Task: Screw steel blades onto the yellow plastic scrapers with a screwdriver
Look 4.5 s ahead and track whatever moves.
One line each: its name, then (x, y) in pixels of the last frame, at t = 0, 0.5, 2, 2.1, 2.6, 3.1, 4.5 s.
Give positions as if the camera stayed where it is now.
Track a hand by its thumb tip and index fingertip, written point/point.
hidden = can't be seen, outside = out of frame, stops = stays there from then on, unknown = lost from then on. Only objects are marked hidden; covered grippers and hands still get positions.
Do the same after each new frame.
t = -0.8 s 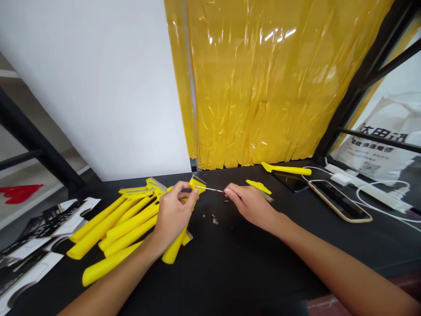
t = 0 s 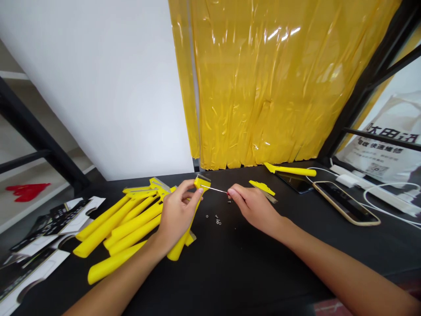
small red-handled screwdriver: (227, 193) (227, 191) (229, 192) (229, 192) (228, 194) (236, 174) (213, 220)
left hand: (203, 191)/(202, 186) (202, 191)/(199, 178) (203, 191)/(201, 184) (204, 192)/(202, 184) (202, 192)/(199, 181) (204, 186)/(198, 179) (201, 189)/(207, 194)
right hand: (231, 192)/(232, 200) (229, 192)/(227, 196) (229, 197)/(229, 198) (230, 196)/(229, 199) (228, 192)/(232, 206) (241, 180)/(234, 183) (209, 218)/(207, 218)

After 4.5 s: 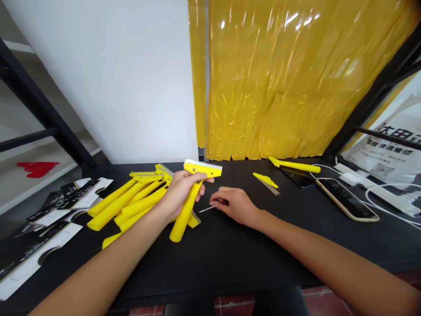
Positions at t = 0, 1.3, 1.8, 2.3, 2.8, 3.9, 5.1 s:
small red-handled screwdriver: (216, 206) (238, 185) (236, 177) (232, 174) (237, 182) (240, 180) (236, 164)
yellow scraper with blade: (189, 204) (197, 196) (198, 196) (200, 196) (192, 191) (196, 211) (196, 213)
left hand: (208, 175)/(213, 180) (218, 196)/(224, 195) (220, 201)/(226, 199) (221, 200)/(225, 201) (205, 185)/(216, 181) (217, 182)/(210, 178) (218, 183)/(208, 183)
right hand: (212, 204)/(211, 204) (227, 188)/(225, 188) (228, 188)/(229, 185) (233, 175)/(230, 183) (234, 191)/(234, 189) (231, 184)/(231, 185) (239, 173)/(232, 169)

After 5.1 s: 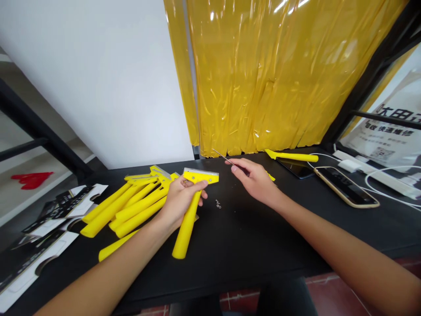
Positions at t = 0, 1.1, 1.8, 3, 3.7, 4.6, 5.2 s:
small red-handled screwdriver: (228, 161) (228, 177) (228, 175) (226, 177) (229, 176) (227, 177) (225, 176)
left hand: (210, 181)/(201, 182) (203, 177)/(195, 175) (204, 179)/(195, 175) (204, 180)/(198, 177) (203, 179)/(197, 177) stops
right hand: (232, 169)/(225, 166) (229, 181)/(226, 180) (231, 179)/(230, 174) (229, 181)/(231, 180) (230, 173)/(236, 178) (229, 176)/(233, 184) (229, 179)/(230, 176)

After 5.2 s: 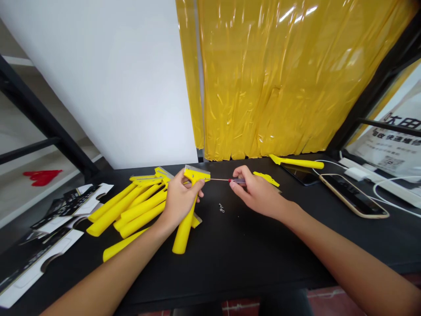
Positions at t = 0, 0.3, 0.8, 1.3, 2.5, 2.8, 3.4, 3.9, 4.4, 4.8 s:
small red-handled screwdriver: (230, 180) (230, 181) (231, 180) (230, 181) (230, 186) (229, 188) (293, 150) (291, 160) (291, 143) (249, 163)
yellow scraper with blade: (187, 211) (188, 211) (189, 213) (188, 213) (187, 213) (185, 212) (177, 204) (178, 208) (182, 210) (181, 213)
yellow plastic scraper body: (295, 162) (295, 162) (295, 162) (295, 162) (295, 162) (295, 162) (295, 162) (295, 168) (282, 164) (249, 178)
left hand: (206, 181)/(199, 178) (206, 181)/(200, 178) (208, 182)/(202, 179) (207, 182)/(201, 179) (206, 182)/(195, 183) (207, 181)/(196, 181) (201, 184)/(193, 178) (196, 189)/(184, 161) (205, 193)/(197, 164) (202, 195)/(200, 179)
right hand: (234, 183)/(235, 180) (232, 183)/(235, 184) (234, 182)/(235, 182) (233, 184)/(233, 183) (231, 180)/(237, 196) (229, 183)/(233, 196) (287, 153)/(288, 152) (290, 167)/(289, 161) (276, 147)/(276, 148) (243, 166)/(240, 170)

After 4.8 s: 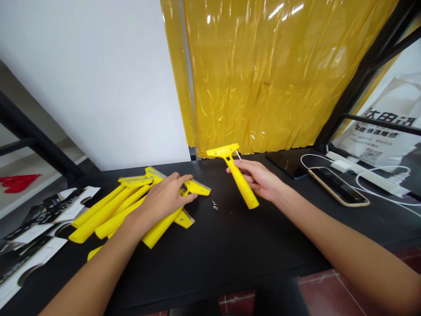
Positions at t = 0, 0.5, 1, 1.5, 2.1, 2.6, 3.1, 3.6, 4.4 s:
small red-handled screwdriver: (240, 160) (226, 176) (241, 165) (263, 167) (255, 172) (255, 176) (247, 166) (229, 179) (229, 180)
yellow plastic scraper body: (237, 174) (221, 191) (213, 220) (203, 218) (196, 214) (197, 215) (192, 217) (191, 228) (188, 230)
steel scraper blade: (263, 182) (263, 182) (263, 182) (263, 182) (256, 181) (252, 180) (235, 174) (219, 190) (217, 193)
left hand: (195, 194)/(192, 178) (222, 197)/(211, 205) (209, 184)/(211, 199) (202, 184)/(207, 191) (207, 181)/(210, 192) (207, 181)/(209, 195) (211, 185)/(210, 196) (217, 194)/(210, 208) (217, 190)/(207, 216)
right hand: (234, 163)/(231, 167) (221, 179)/(224, 184) (231, 164)/(234, 191) (258, 175)/(264, 173) (255, 182)/(257, 180) (257, 185)/(258, 181) (234, 176)/(233, 178) (217, 192)/(218, 190) (217, 188)/(218, 192)

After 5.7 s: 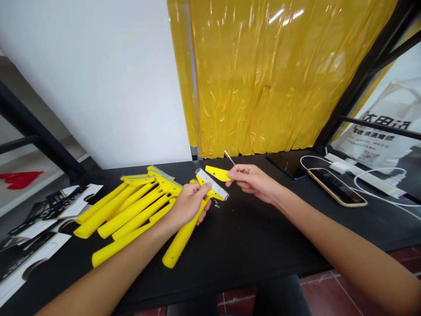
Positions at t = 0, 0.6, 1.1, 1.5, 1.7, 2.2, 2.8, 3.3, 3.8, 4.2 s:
small red-handled screwdriver: (234, 165) (228, 178) (228, 183) (229, 184) (229, 184) (231, 174) (222, 196) (221, 198) (227, 184) (226, 196)
yellow plastic scraper body: (189, 223) (189, 224) (188, 224) (188, 223) (188, 223) (187, 219) (187, 214) stops
steel scraper blade: (212, 184) (207, 180) (218, 187) (219, 186) (218, 186) (212, 179) (202, 172) stops
yellow plastic clamp plate: (219, 174) (217, 182) (217, 187) (218, 188) (217, 188) (214, 182) (203, 177) (204, 174) (203, 173) (201, 176)
left hand: (216, 183)/(209, 207) (211, 184)/(209, 204) (223, 192)/(211, 214) (220, 191)/(211, 209) (220, 191)/(210, 209) (215, 185)/(207, 202) (207, 176)/(201, 193) stops
right hand: (228, 177)/(229, 181) (219, 188)/(221, 189) (218, 197)/(224, 194) (223, 191)/(226, 194) (222, 192)/(226, 195) (222, 178)/(220, 184) (217, 204)/(212, 201) (218, 203)/(218, 203) (222, 192)/(222, 192) (225, 205)/(220, 202)

